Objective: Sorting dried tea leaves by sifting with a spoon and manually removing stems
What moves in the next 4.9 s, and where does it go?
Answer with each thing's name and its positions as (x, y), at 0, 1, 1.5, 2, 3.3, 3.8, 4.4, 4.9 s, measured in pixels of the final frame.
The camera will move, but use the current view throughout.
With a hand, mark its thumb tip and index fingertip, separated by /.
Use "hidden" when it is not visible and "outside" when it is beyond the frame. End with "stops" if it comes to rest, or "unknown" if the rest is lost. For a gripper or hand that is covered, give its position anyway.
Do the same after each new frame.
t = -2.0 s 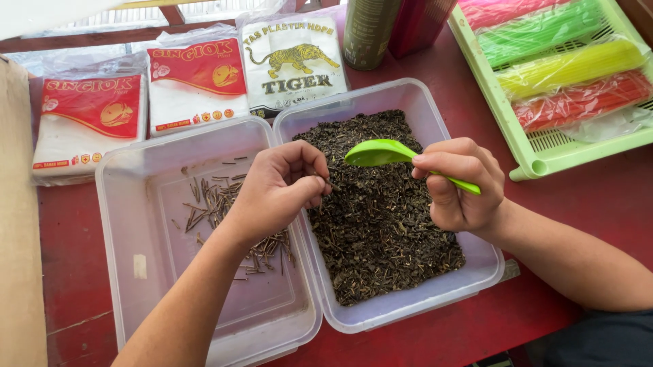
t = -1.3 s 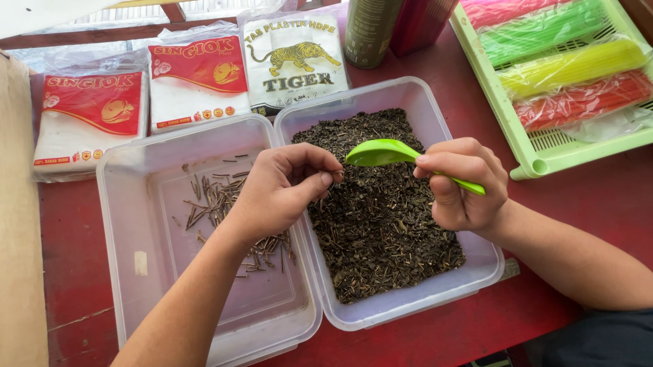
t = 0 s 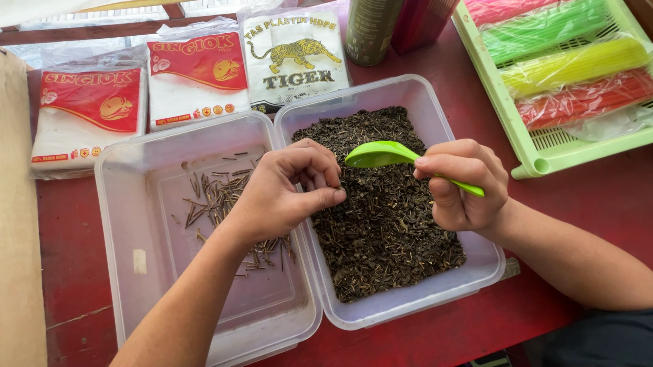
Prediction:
green plastic spoon: (400, 155) (398, 155) (398, 155) (399, 157) (394, 160) (387, 171) (383, 165) (389, 177)
left hand: (347, 196)/(338, 186) (334, 189)/(337, 178) (343, 190)/(342, 178) (342, 185)/(331, 185) (286, 196)/(278, 212) (325, 208)/(315, 205) (321, 188)/(319, 189) (319, 188)/(316, 186)
right hand: (437, 183)/(420, 163) (435, 183)/(419, 161) (434, 182)/(419, 162) (434, 182)/(418, 162) (425, 176)/(411, 161) (412, 185)/(397, 169) (405, 174)/(389, 161) (397, 175)/(392, 168)

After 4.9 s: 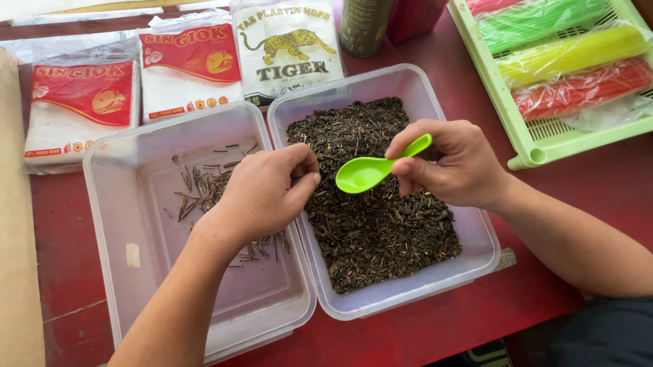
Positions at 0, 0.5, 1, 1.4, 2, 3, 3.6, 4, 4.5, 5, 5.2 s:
green plastic spoon: (384, 167) (365, 256) (378, 180) (385, 228) (375, 194) (401, 172) (395, 154) (383, 140) (388, 154) stops
left hand: (314, 179)/(311, 178) (316, 177)/(311, 177) (299, 156)/(304, 161) (306, 163)/(305, 163) (315, 192)/(320, 183) (322, 202)/(322, 189) (327, 180)/(327, 169) (328, 179)/(330, 168) (327, 174)/(329, 168) (342, 175)/(343, 163) (340, 174)/(343, 168)
right hand: (391, 165)/(387, 159) (354, 231)/(362, 246) (388, 145)/(387, 166) (382, 195)/(384, 211) (379, 164)/(379, 177) (412, 138)/(406, 151) (409, 154)/(408, 159) (400, 160)/(392, 156) (407, 169)/(399, 165) stops

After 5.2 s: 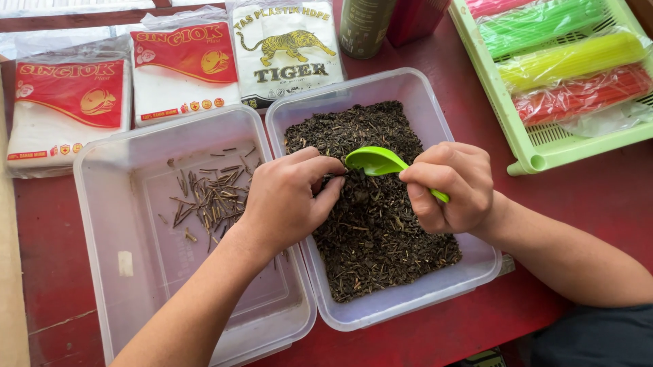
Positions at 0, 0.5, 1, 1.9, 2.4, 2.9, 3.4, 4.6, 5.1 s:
green plastic spoon: (392, 164) (401, 144) (395, 131) (382, 167) (390, 155) (392, 155) (394, 156) (393, 154) (392, 161)
left hand: (340, 181)/(343, 174) (336, 167)/(340, 165) (322, 187)/(322, 184) (310, 179)/(315, 180) (316, 178)/(323, 184) (278, 159)/(279, 166) (326, 178)/(326, 174) (323, 160)/(329, 173) (325, 164)/(327, 178)
right hand: (414, 180)/(404, 173) (431, 170)/(414, 155) (418, 174)/(400, 143) (408, 198)/(387, 174) (417, 188)/(398, 166) (416, 188)/(396, 165) (417, 186)/(398, 163) (426, 171)/(409, 156) (426, 174)/(406, 160)

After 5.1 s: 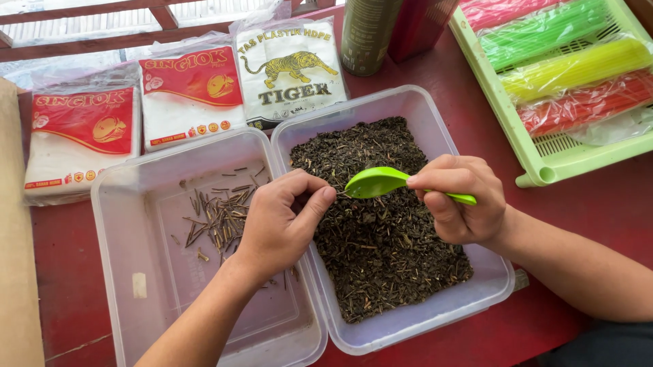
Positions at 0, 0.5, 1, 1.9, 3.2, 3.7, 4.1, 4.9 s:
green plastic spoon: (397, 181) (396, 183) (396, 184) (401, 181) (399, 165) (399, 159) (401, 159) (393, 161)
left hand: (330, 185)/(332, 199) (332, 189)/(333, 199) (335, 196)/(332, 199) (332, 202)/(328, 198) (322, 183)/(326, 199) (335, 195)/(330, 199) (331, 194)/(332, 197) (330, 196)/(332, 194)
right hand: (431, 194)/(411, 180) (434, 192)/(413, 180) (431, 191)/(412, 181) (431, 197)/(412, 183) (434, 183)/(415, 166) (433, 183)/(419, 164) (436, 186)/(420, 165) (429, 184)/(412, 164)

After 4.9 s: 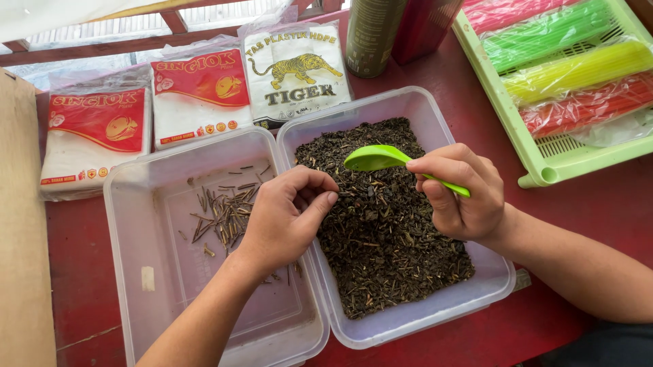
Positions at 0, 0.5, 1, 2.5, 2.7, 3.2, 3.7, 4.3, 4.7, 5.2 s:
green plastic spoon: (396, 159) (395, 160) (394, 160) (394, 165) (394, 165) (395, 166) (399, 174) (397, 181) (397, 178) (397, 185)
left hand: (334, 194)/(336, 191) (333, 195)/(335, 192) (329, 188)/(334, 190) (330, 202)/(336, 187) (330, 203)/(336, 191) (335, 197)/(338, 197) (332, 199)/(332, 198) (338, 204)/(340, 200) (344, 212)/(344, 208) (339, 215)/(340, 211)
right hand: (430, 181)/(414, 162) (428, 183)/(410, 164) (427, 183)/(411, 164) (420, 182)/(401, 169) (420, 182)/(403, 168) (424, 184)/(407, 170) (432, 205)/(416, 184) (422, 200)/(406, 189) (420, 193)/(405, 184) (424, 210)/(405, 194)

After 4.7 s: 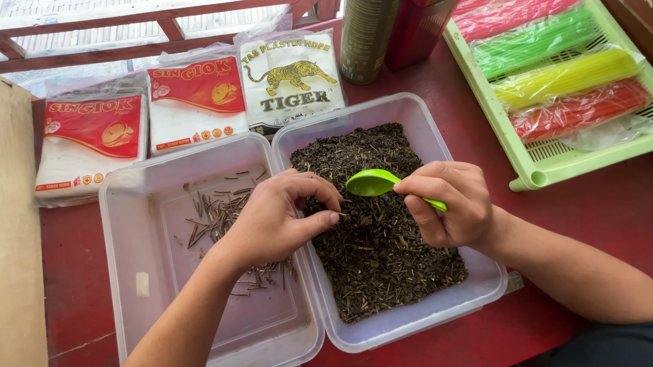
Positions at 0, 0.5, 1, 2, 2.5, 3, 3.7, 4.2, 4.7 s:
small dried tea stem: (341, 214) (337, 218) (339, 226) (338, 233) (338, 233) (338, 220) hidden hidden hidden
left hand: (338, 217)/(338, 213) (334, 219)/(334, 216) (335, 229)/(340, 225) (332, 235)/(336, 233) (331, 235)/(334, 234) (335, 224)/(338, 221) (333, 205)/(333, 212) (326, 190)/(332, 212) (327, 190)/(335, 205)
right hand: (412, 198)/(397, 189) (416, 214)/(397, 199) (408, 211)/(391, 198) (403, 206)/(391, 196) (404, 174)/(396, 176) (418, 159)/(406, 164) (420, 166)/(408, 171) (422, 168)/(409, 171) (420, 172)/(407, 174)

